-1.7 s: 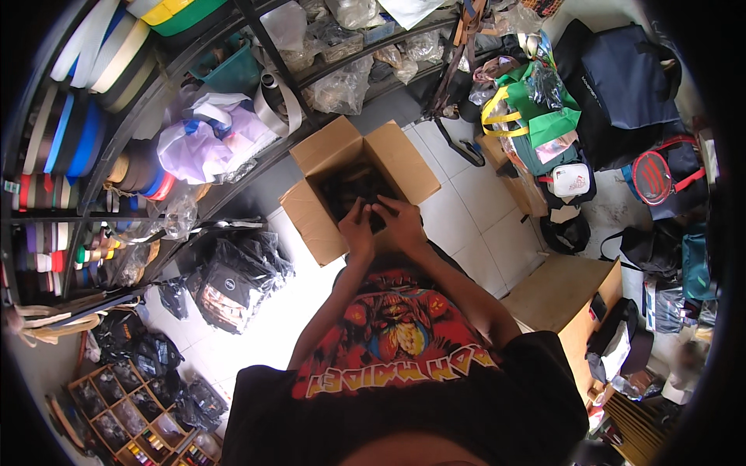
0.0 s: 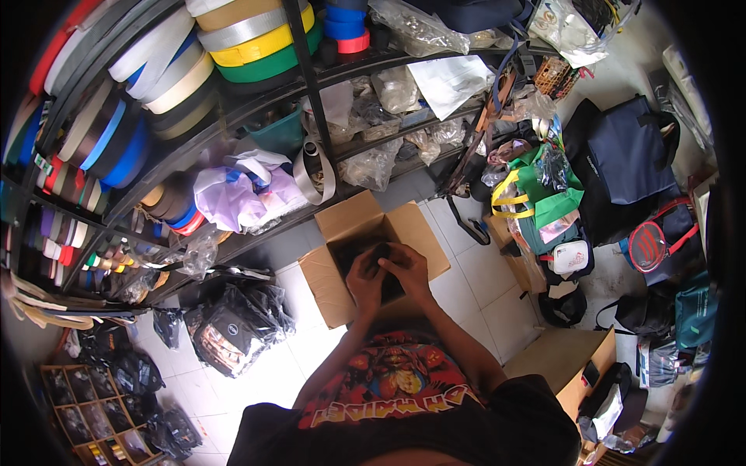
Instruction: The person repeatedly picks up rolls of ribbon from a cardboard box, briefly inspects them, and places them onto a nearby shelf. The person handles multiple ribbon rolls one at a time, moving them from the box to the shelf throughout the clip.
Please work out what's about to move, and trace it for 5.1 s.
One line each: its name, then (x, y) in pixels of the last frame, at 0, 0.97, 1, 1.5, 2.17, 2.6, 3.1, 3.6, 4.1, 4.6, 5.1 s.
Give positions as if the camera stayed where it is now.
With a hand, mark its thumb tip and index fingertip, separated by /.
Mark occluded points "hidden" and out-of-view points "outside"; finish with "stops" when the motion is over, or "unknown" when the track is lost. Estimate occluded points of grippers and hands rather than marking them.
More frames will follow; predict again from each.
small black ribbon roll: (380, 253) (380, 252) (380, 252) (385, 188) (395, 69) (383, 37) (382, 36) (381, 35) hidden hidden hidden
left hand: (385, 264)/(374, 250) (380, 264)/(375, 249) (380, 264)/(376, 248) (380, 202)/(371, 185) (376, 239)/(370, 225) (354, 290)/(353, 281) (359, 300)/(359, 293) (361, 301)/(362, 295) (359, 308)/(360, 303) (367, 295)/(366, 289) (365, 290)/(361, 275)
right hand: (382, 263)/(387, 245) (382, 262)/(386, 244) (383, 261)/(387, 243) (381, 201)/(388, 176) (387, 76)/(404, 66) (383, 49)/(400, 42) (377, 44)/(397, 42) (375, 47)/(397, 40) (397, 109)/(401, 100) (403, 320)/(397, 302) (406, 329)/(397, 302)

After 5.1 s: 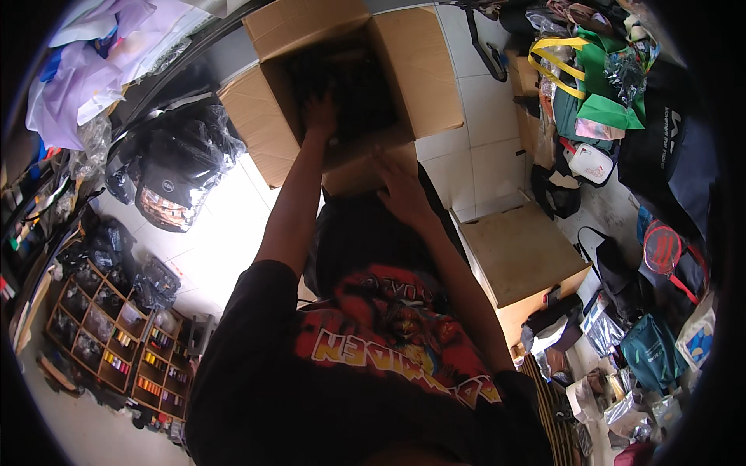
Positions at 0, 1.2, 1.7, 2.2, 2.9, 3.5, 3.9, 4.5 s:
black ribbon roll: hidden hidden hidden hidden (339, 112) (409, 114) (446, 134) (400, 118)
left hand: (331, 112)/(327, 91) (346, 118)/(342, 113) (343, 105)/(334, 81) (336, 94)/(312, 77) (347, 129)/(324, 104) (351, 146)/(354, 127) (331, 167)/(338, 139) (374, 197)/(364, 158)
right hand: (381, 192)/(374, 153) (376, 150)/(375, 140) (340, 66)/(351, 43) (351, 90)/(356, 89) (349, 112)/(353, 87) (417, 114)/(422, 92) (457, 132)/(465, 103) (413, 125)/(438, 72)

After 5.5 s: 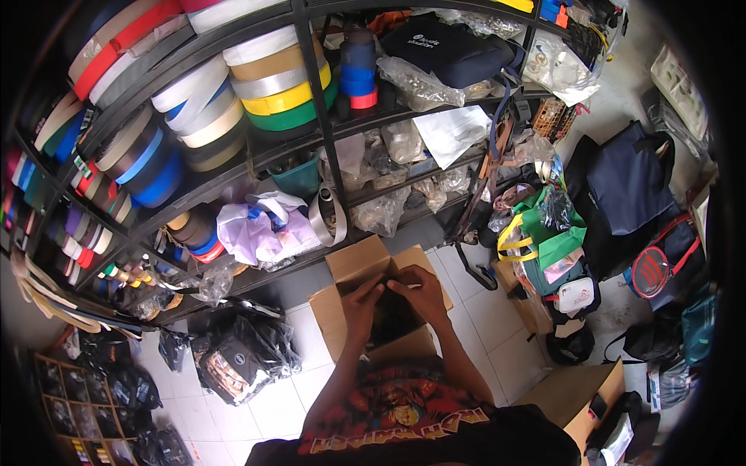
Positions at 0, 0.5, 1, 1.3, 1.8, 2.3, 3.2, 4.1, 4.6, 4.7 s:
black ribbon roll: (389, 284) (393, 288) (390, 292) (389, 295) (440, 313) (533, 323) (551, 272) (540, 183) (554, 158) (554, 158)
left hand: (382, 286)/(379, 275) (387, 284)/(381, 275) (383, 291)/(384, 283) (381, 299)/(380, 289) (433, 314)/(433, 302) (527, 319)/(525, 309) (543, 270)/(541, 263) (533, 198)/(525, 181) (542, 168)/(533, 160) (543, 168)/(533, 160)
right hand: (392, 283)/(398, 270) (399, 281)/(403, 272) (396, 294)/(396, 284) (396, 297)/(400, 289) (443, 315)/(446, 303) (536, 320)/(532, 309) (554, 271)/(549, 268) (540, 193)/(535, 177) (553, 168)/(553, 153) (552, 168)/(553, 154)

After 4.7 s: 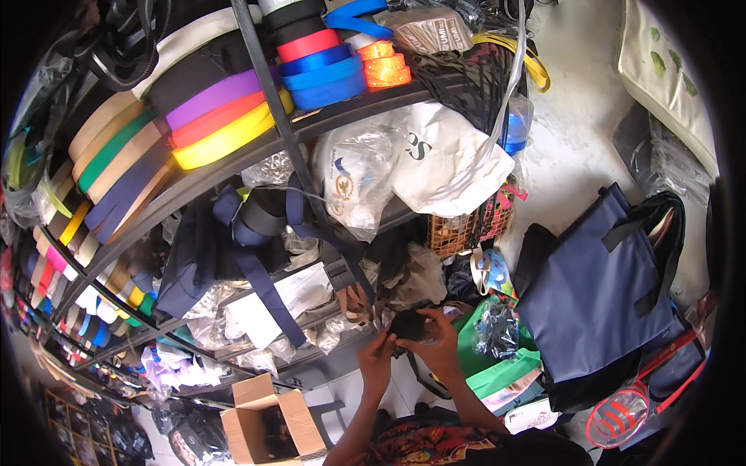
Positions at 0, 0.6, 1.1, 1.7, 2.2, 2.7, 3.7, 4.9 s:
black ribbon roll: (408, 326) (392, 325) (308, 297) (171, 172) (165, 175) (163, 181) stops
left hand: (394, 338)/(387, 324) (383, 339)/(374, 324) (325, 317)/(296, 295) (176, 170)/(160, 179) (171, 182)/(157, 186) (230, 326)/(227, 320) outside/(305, 464) (307, 445)/(307, 436)
right hand: (400, 343)/(418, 312) (392, 350)/(405, 315) (318, 321)/(323, 278) (182, 180)/(188, 151) (186, 185)/(188, 163) (237, 273)/(233, 263) outside/(398, 465) outside

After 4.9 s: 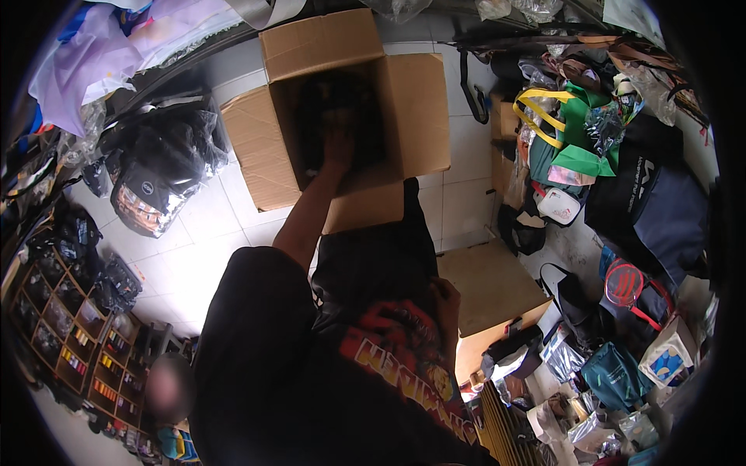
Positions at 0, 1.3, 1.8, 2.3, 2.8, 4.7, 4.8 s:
tan ribbon roll: hidden (340, 126) (393, 195) (410, 245) (443, 271) (426, 243) (433, 240)
left hand: (347, 142)/(348, 126) (336, 131)/(324, 121) (359, 198)/(364, 166) (365, 242)/(377, 207) (355, 242)/(380, 225) (387, 234)/(389, 215) (387, 235)/(394, 211)
right hand: (432, 286)/(432, 278) (429, 277)/(430, 270) (405, 226)/(441, 168) (432, 258)/(442, 208) (456, 280)/(460, 249) (437, 271)/(460, 227) (439, 268)/(472, 225)

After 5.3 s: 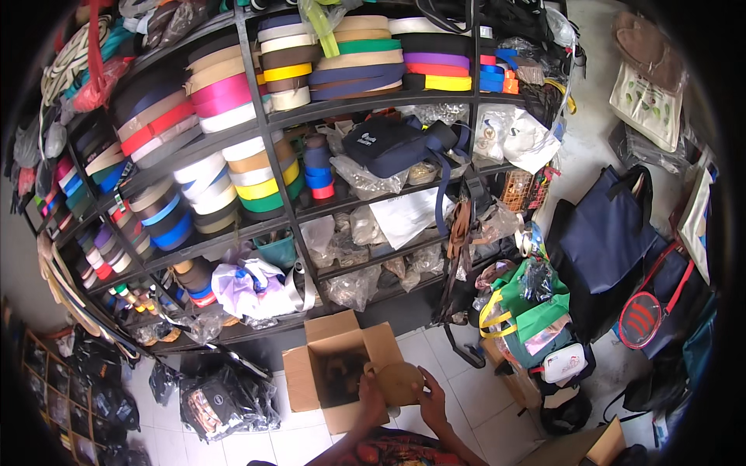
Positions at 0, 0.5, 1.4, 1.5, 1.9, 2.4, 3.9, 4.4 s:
tan ribbon roll: (399, 383) (400, 400) (372, 385) (371, 384) (375, 343) (369, 307) (392, 11) (370, 8)
left hand: (372, 371)/(380, 372) (386, 373)/(391, 381) (367, 360)/(373, 366) (366, 359)/(370, 363) (366, 339)/(358, 329) (359, 307)/(347, 300) (397, 249)/(392, 229) (383, 266)/(378, 251)
right hand: (413, 385)/(420, 368) (406, 392)/(403, 377) (374, 366)/(380, 352) (369, 367)/(370, 354) (392, 324)/(394, 323) (375, 338)/(385, 284) (376, 16)/(418, 15) (348, 9)/(402, 2)

